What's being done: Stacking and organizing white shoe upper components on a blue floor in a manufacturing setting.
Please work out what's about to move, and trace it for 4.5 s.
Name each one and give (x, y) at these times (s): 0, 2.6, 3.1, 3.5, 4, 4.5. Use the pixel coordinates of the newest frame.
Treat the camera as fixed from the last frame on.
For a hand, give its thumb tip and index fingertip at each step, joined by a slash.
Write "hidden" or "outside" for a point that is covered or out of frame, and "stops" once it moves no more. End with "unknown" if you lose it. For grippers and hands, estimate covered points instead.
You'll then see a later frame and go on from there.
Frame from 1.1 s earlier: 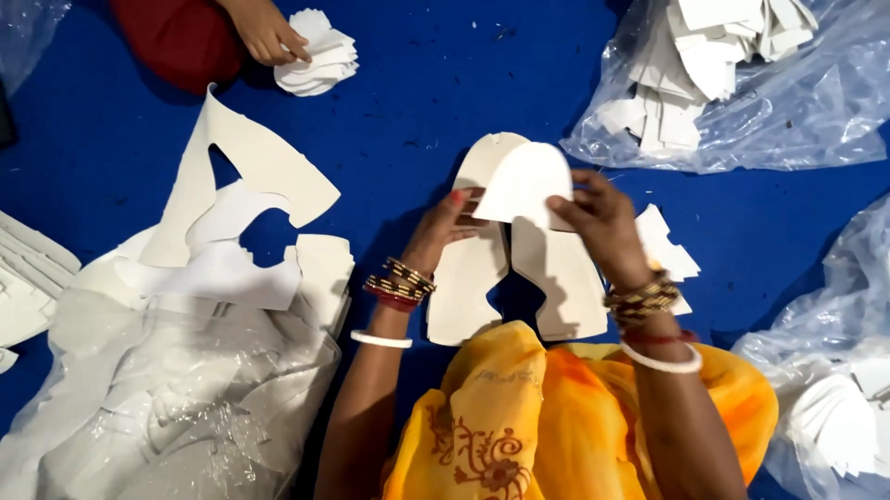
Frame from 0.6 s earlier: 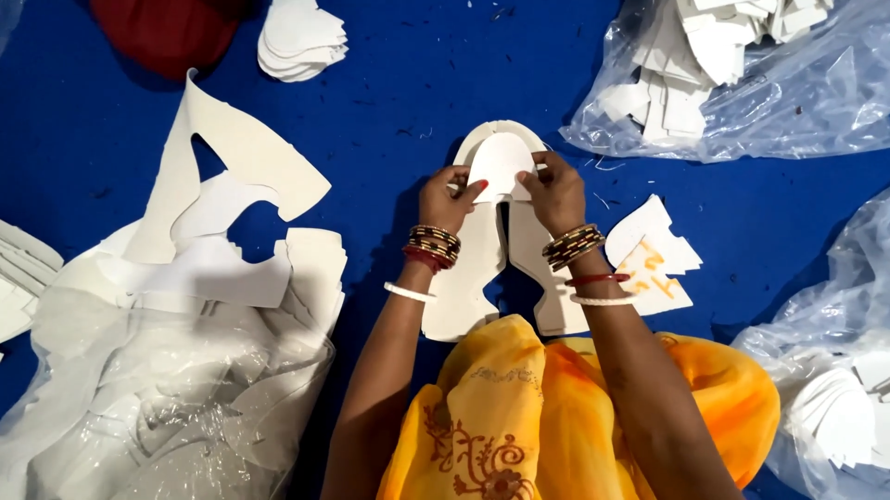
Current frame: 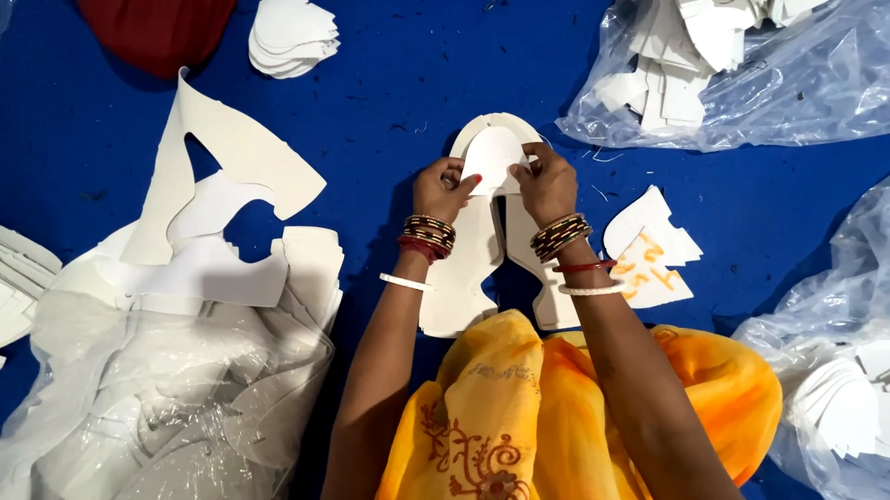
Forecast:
white toe cap piece: (494, 161) (506, 161) (454, 214) (497, 181) stops
cream U-shaped shoe upper: (216, 133) (216, 133) (216, 133) (216, 133) (222, 143) (416, 184)
right hand: (513, 167)/(525, 150) (522, 167)/(543, 132) (467, 250)/(462, 210) (466, 228)/(473, 179) (520, 193)/(514, 174) (524, 230)/(496, 215)

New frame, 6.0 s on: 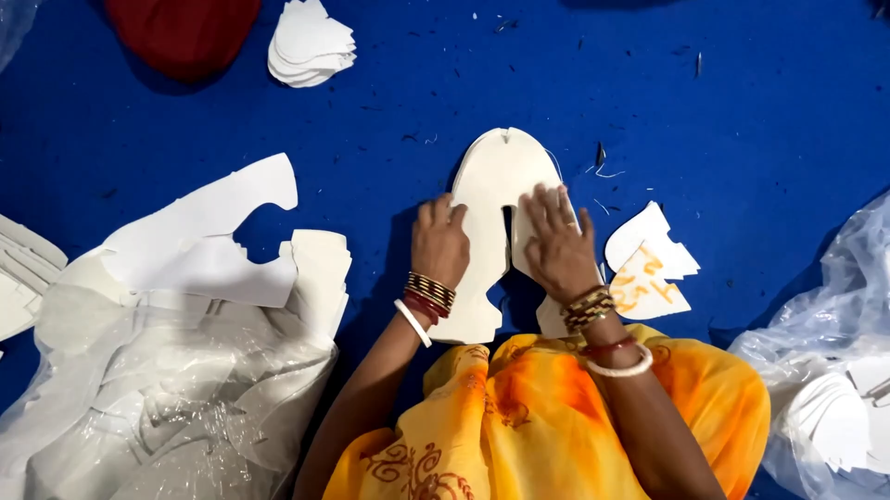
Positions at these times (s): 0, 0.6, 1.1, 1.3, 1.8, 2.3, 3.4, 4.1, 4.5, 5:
cream U-shaped shoe upper: (503, 181) (522, 182) stops
white toe cap piece with orange writing: (644, 287) (635, 286) (642, 289) (634, 295) (626, 293) (639, 301) (516, 229) (505, 182) stops
left hand: (459, 231)/(463, 206) (516, 242)/(507, 195) (492, 222)/(503, 195) (491, 220)/(504, 196) (505, 231)/(522, 207) (523, 252)/(544, 229) (499, 231)/(506, 205) (493, 199)/(486, 183) (499, 202)/(485, 179) (500, 202)/(482, 180)
right hand: (539, 243)/(532, 190) (650, 250)/(664, 233) (640, 265)/(689, 244) (629, 274)/(678, 248) (622, 270)/(658, 242) (648, 283)/(657, 288) (538, 261)/(550, 221) (531, 192)/(538, 188) stops

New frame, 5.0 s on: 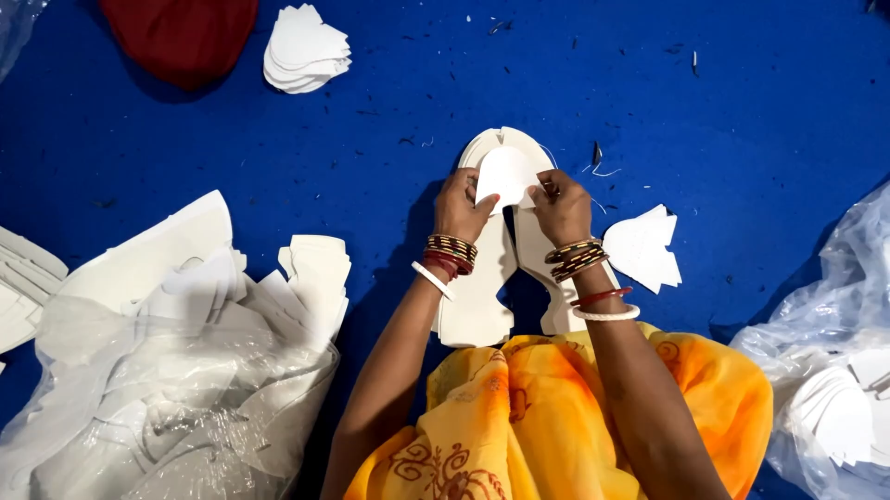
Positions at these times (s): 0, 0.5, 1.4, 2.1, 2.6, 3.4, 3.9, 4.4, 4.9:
cream U-shaped shoe upper: hidden hidden hidden hidden (317, 274) (232, 256) (552, 249) (524, 229) (506, 179)
left hand: (497, 198)/(478, 176) (496, 198)/(478, 176) (500, 192)/(480, 170) (516, 263)/(488, 205) (371, 268)/(317, 231) (219, 246)/(186, 208) (471, 397)/(510, 409) (449, 311)/(441, 286) (474, 306)/(463, 293)
right hand: (531, 187)/(539, 179) (530, 186)/(541, 179) (523, 189)/(543, 185) (485, 199)/(505, 151) (475, 214)/(487, 167) (499, 250)/(485, 254) (593, 219)/(546, 210) (573, 226)/(547, 229) (545, 200)/(564, 162)

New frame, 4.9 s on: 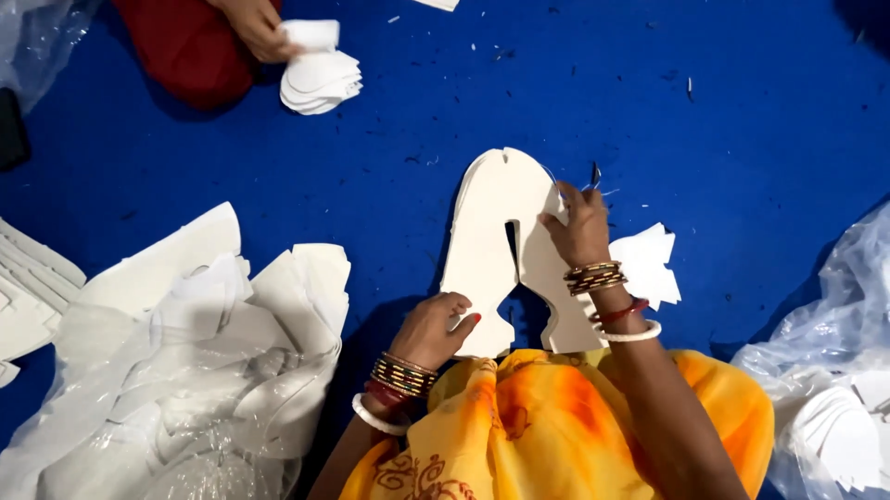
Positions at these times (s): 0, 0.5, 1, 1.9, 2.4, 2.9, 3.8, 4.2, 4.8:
cream U-shaped shoe upper: (506, 197) (489, 276) stops
white toe cap piece: (645, 264) (630, 265) (676, 233) (479, 219) (416, 251) (448, 237) (510, 211) stops
white toe cap piece: hidden hidden (636, 261) (636, 261) (577, 209) (620, 250) (643, 249) stops
white toe cap piece: hidden hidden hidden (766, 204) (733, 252) stops
left hand: (475, 318)/(465, 305) (475, 319)/(469, 303) (502, 300)/(504, 285) (459, 229)/(460, 215) (442, 257)/(442, 241) unknown
right hand: (544, 218)/(562, 182) (635, 282)/(631, 235) (688, 247)/(693, 228) (734, 249)/(743, 231) (587, 239)/(587, 219) (609, 277)/(616, 260) (528, 229)/(539, 213) stops

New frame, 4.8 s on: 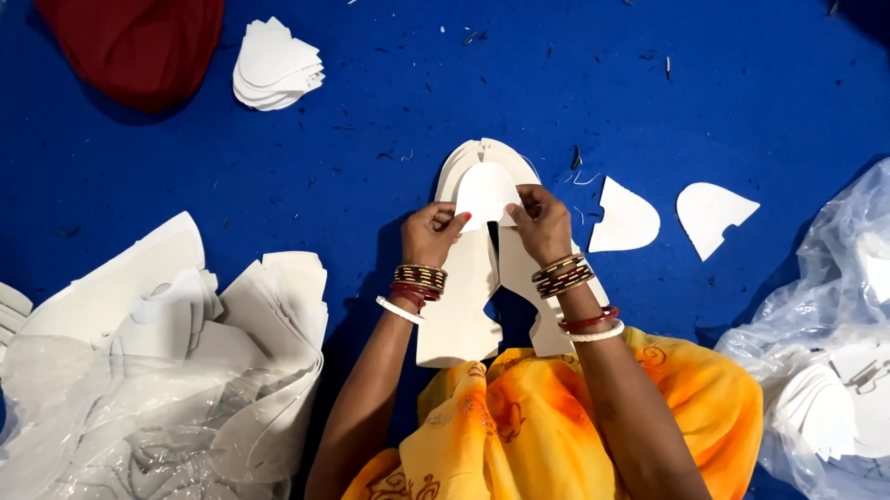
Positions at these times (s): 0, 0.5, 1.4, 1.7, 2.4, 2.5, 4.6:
left hand: (468, 216)/(460, 211) (471, 218)/(459, 213) (464, 214)/(439, 215) (455, 225)/(439, 228) (497, 292)/(432, 218) (496, 293)/(433, 215) (269, 248)/(266, 234)
right hand: (510, 206)/(519, 191) (509, 207)/(518, 192) (464, 216)/(465, 176) (463, 219)/(467, 176) (495, 261)/(538, 194) (499, 274)/(547, 206) unknown

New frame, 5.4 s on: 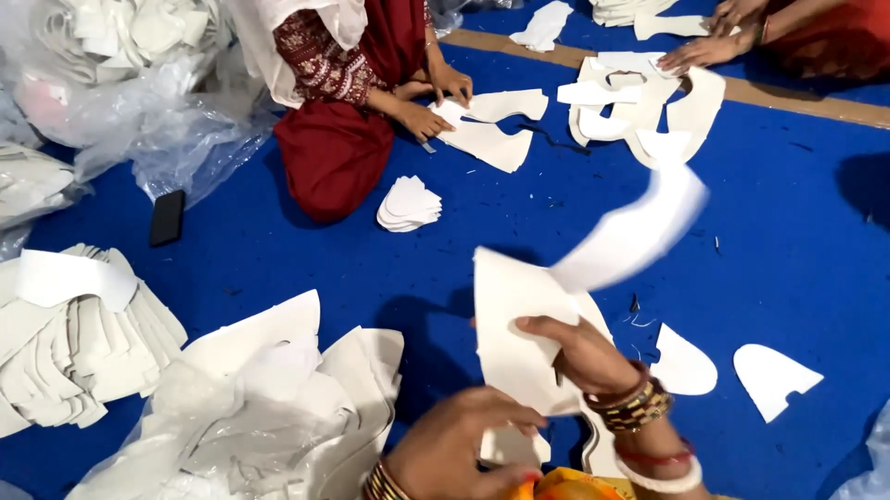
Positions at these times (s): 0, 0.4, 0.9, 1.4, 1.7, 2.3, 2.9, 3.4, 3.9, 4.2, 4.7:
white toe cap piece: (684, 365) (684, 365) (684, 365) (684, 365) (684, 365) (684, 365) (682, 364) (549, 336) (547, 310) stops
cream U-shaped shoe upper: (535, 306) (497, 292) (532, 300) (546, 311) (547, 311) (543, 314) (525, 369) stops
left hand: (522, 449)/(529, 417) (471, 338)/(491, 328) (504, 341)/(525, 324) (510, 343)/(499, 320) (510, 343)/(505, 315) (534, 392)/(515, 346) (543, 382)/(533, 336) (543, 349)/(543, 328) (531, 327)/(529, 331) (534, 327)/(525, 322) (532, 325)/(521, 313)
right hand: (534, 308)/(492, 308) (499, 408)/(512, 378) (548, 393)/(584, 322) (595, 345)/(603, 337) (594, 345)/(602, 332) (552, 345)/(558, 314) (685, 363)/(706, 356) (574, 344)/(572, 334) (569, 320)/(572, 318) stops

